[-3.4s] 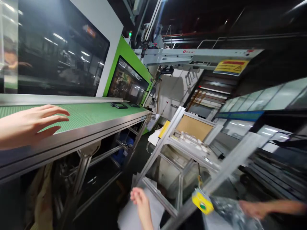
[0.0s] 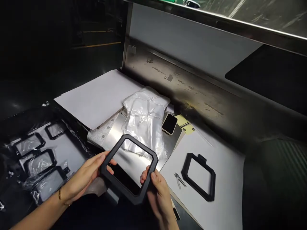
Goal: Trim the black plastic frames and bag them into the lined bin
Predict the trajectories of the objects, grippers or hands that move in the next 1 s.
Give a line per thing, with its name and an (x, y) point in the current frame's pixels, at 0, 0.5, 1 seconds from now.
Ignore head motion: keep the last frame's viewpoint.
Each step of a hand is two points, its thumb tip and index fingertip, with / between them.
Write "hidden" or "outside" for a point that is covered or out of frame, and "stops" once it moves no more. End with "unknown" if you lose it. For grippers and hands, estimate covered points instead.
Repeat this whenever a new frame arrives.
black plastic frame: (130, 169) (134, 160) (148, 163)
cream-handled craft knife: (175, 210) (175, 210) (167, 191)
left hand: (105, 156)/(112, 151) (112, 148)/(114, 138) (143, 183)/(146, 177)
right hand: (153, 171)/(147, 169) (156, 168)/(150, 164) (174, 181)/(170, 173)

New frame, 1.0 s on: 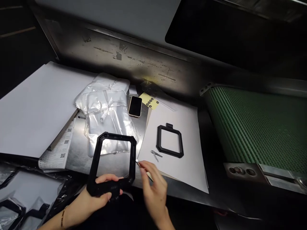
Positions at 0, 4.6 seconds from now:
black plastic frame: (113, 165) (116, 172)
metal nail clipper: (156, 155) (163, 172)
cream-handled craft knife: (146, 172) (131, 167)
left hand: (112, 189)/(117, 178) (104, 218)/(118, 192)
right hand: (142, 169)/(137, 163) (166, 176)/(158, 168)

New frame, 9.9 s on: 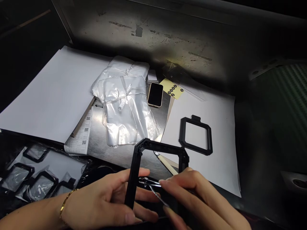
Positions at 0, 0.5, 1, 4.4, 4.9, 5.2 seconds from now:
left hand: (138, 217)/(154, 173) (141, 214)/(154, 168) (137, 214)/(151, 172) (140, 221)/(152, 178) (137, 217)/(149, 175) (136, 219)/(148, 176)

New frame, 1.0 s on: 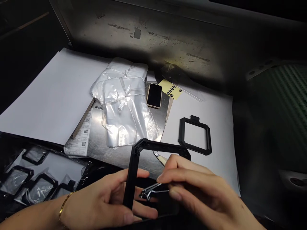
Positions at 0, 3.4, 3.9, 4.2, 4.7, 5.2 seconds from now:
black plastic frame: (156, 179) (155, 182) (153, 180) (154, 180) (150, 174) (152, 173)
metal nail clipper: (153, 191) hidden hidden hidden (191, 172) (193, 167)
left hand: (138, 216)/(151, 174) (141, 223)/(153, 180) (138, 219)/(150, 177) (137, 221)/(149, 178) (132, 200)/(139, 172) (150, 186)/(158, 176)

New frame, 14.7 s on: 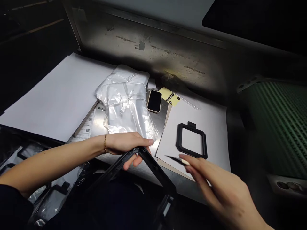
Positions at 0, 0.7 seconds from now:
black plastic frame: (134, 188) (121, 192)
cream-handled craft knife: (185, 164) (167, 178)
left hand: (154, 139)/(150, 162) (166, 159)/(163, 182)
right hand: (189, 169)/(181, 158) (190, 195)/(168, 170)

